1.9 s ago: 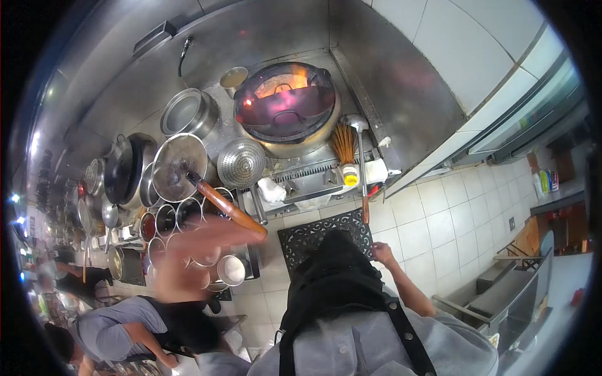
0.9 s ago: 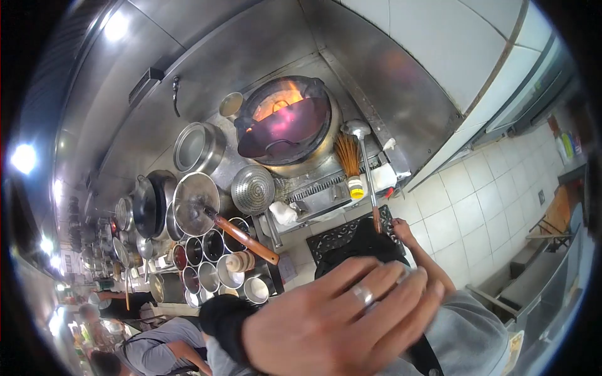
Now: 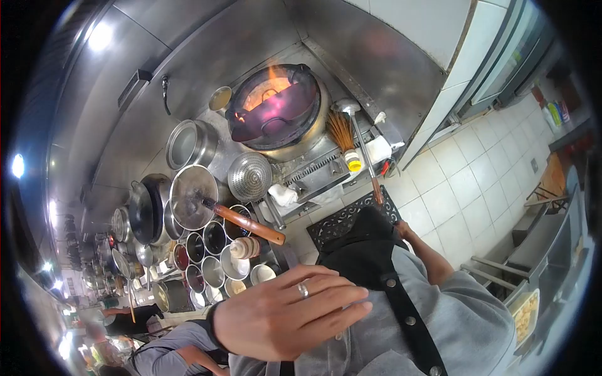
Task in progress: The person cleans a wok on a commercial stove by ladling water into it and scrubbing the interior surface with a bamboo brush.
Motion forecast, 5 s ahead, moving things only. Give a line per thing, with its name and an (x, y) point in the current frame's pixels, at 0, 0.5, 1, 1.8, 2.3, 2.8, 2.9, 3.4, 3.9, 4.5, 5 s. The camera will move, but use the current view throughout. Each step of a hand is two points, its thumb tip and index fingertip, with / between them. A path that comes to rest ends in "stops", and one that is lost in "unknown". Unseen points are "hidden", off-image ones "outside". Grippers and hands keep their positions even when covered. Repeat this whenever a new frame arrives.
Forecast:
long steel ladle with wooden grip: (361, 143) (361, 143) (361, 143) (367, 121) (327, 103) (318, 107) (326, 116) (317, 140) (309, 138) (359, 147) (361, 145)
left hand: (335, 318)/(363, 299) (307, 304)/(332, 300) (113, 298)/(110, 273) (108, 295)/(93, 267) (130, 296)/(116, 275) (138, 294)/(125, 276) (140, 293)/(127, 276) (146, 283)/(133, 268) (123, 280)/(109, 266) (261, 262)/(271, 245) (295, 286)/(300, 271)
right hand: (391, 228)/(393, 228) (399, 249)/(401, 249) (397, 221)/(397, 222) (385, 172)/(390, 177) (367, 141)/(380, 143) (375, 118)/(385, 108) (378, 127)/(388, 119) (354, 171)/(368, 172) (339, 178)/(348, 177) (371, 195)/(375, 176) (335, 163)/(341, 163)

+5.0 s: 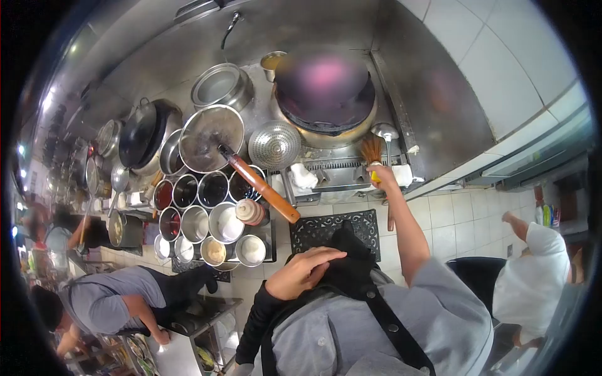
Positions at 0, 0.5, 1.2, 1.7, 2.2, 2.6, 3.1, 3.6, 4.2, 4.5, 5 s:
long steel ladle with wooden grip: (389, 164) (389, 164) (389, 164) (389, 164) (389, 164) (389, 164) (389, 164) (389, 164) (389, 164) (390, 168) (406, 160)
bamboo wok brush with yellow end: (373, 158) (346, 177) (332, 96) (344, 51) (300, 87) (307, 88) (314, 94) (409, 132) (381, 154) (375, 156) (375, 156)
left hand: (326, 267)/(344, 252) (307, 276)/(322, 263) (315, 223)/(320, 205) (314, 206)/(316, 187) (311, 206)/(314, 187) (312, 212)/(318, 192) (320, 213)/(327, 194) (304, 235)/(317, 216) (372, 268)/(389, 256) (389, 250)/(402, 238) (408, 238)/(418, 233)
right hand: (369, 169)/(372, 172) (346, 204)/(352, 204) (344, 86)/(344, 79) (332, 68)/(338, 60) (314, 90)/(317, 84) (321, 89)/(323, 83) (335, 86)/(335, 80) (418, 138)/(416, 140) (381, 164)/(388, 163) (383, 198)/(399, 189) (402, 193)/(407, 198)

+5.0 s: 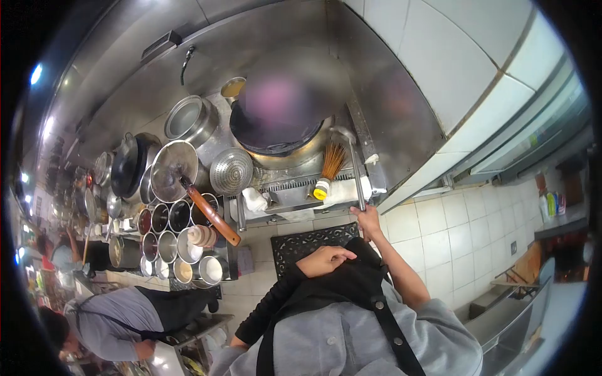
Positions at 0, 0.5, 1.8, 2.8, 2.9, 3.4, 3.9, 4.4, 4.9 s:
long steel ladle with wooden grip: (357, 173) (366, 142) (339, 181) (318, 198) (318, 198) (318, 198) (318, 198) (336, 183) (283, 135)
left hand: (341, 261)/(354, 256) (330, 260)/(340, 254) (266, 279)/(277, 277) (290, 279)/(298, 274) (294, 279)/(302, 273) (296, 275)/(300, 265) (299, 275)/(303, 264) (257, 286)/(268, 268) (94, 284)/(63, 242)
right hand: (351, 209)/(358, 213) (362, 203)/(368, 209) (338, 226)/(340, 224) (325, 222)/(325, 223) (332, 210)/(332, 213) (342, 199)/(335, 203) (334, 210)/(328, 215) (336, 228)/(343, 229) (292, 203)/(297, 209)

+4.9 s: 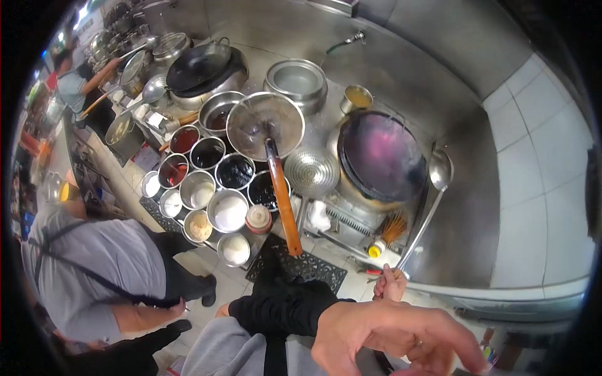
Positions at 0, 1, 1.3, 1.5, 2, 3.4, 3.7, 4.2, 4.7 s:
long steel ladle with wooden grip: (427, 218) (295, 86) (314, 98) (337, 126) (405, 208) (295, 77) (288, 87) (329, 119) (403, 199)
left hand: outside/(483, 361) (104, 186)/(153, 114) (118, 156)/(208, 123) (129, 194)/(254, 168) (276, 356)/(459, 346) (107, 165)/(107, 91) (137, 138)/(186, 103) (242, 245)/(319, 253) (370, 349)/(425, 352)
right hand: (386, 265)/(386, 272) (304, 82)/(297, 87) (325, 102)/(315, 105) (354, 142)/(341, 143) (397, 235)/(396, 238) (291, 93)/(290, 98) (295, 86)/(296, 88) (342, 132)/(331, 131) (395, 229)/(394, 231)

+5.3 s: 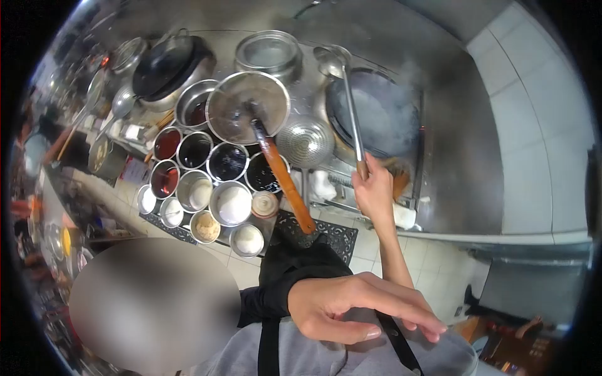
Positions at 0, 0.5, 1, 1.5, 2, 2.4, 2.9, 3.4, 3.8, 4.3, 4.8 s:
long steel ladle with wooden grip: (350, 103) (265, 46) (267, 60) (366, 117) (424, 179) (423, 188) (422, 187) (309, 64) (271, 54) (312, 76) (404, 155)
left hand: (374, 331)/(435, 323) (193, 252)/(230, 237) (203, 234)/(244, 220) (319, 266)/(366, 263) (399, 292)/(448, 285) (425, 294)/(456, 294) (413, 287)/(449, 290) (312, 260)/(364, 246) (234, 241)/(276, 215) (282, 255)/(329, 244) (362, 288)/(406, 290)
right hand: (356, 171)/(361, 155) (268, 61)/(268, 66) (279, 61)/(281, 66) (380, 139)/(371, 139) (431, 216)/(425, 212) (428, 231)/(423, 227) (413, 244)/(417, 232) (323, 108)/(323, 106) (276, 57)/(280, 58) (329, 88)/(321, 91) (413, 186)/(407, 186)

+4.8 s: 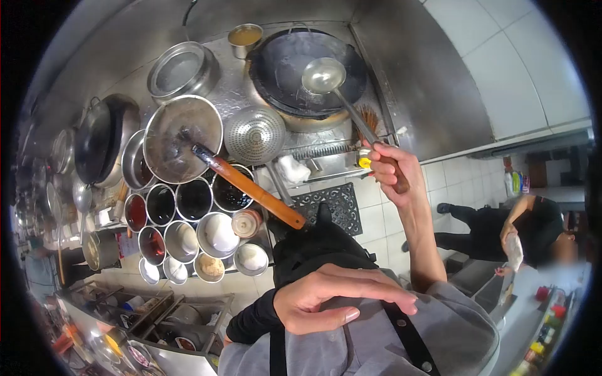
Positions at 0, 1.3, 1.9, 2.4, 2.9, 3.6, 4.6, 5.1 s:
long steel ladle with wooden grip: (354, 113) (388, 123) (188, 61) (183, 80) (283, 88) (404, 137) (394, 126) (203, 66)
left hand: (357, 313)/(407, 299) (384, 293)/(430, 280) (251, 312)/(279, 282) (224, 312)/(248, 280) (312, 316)/(357, 297) (414, 293)/(453, 280) (384, 270)/(424, 244) (289, 267)/(315, 235)
right hand: (380, 143)/(372, 145) (400, 192)/(400, 177) (210, 79)/(213, 83) (193, 72)/(189, 81) (317, 107)/(305, 110) (426, 177)/(415, 173) (404, 192)/(403, 175) (232, 90)/(233, 93)

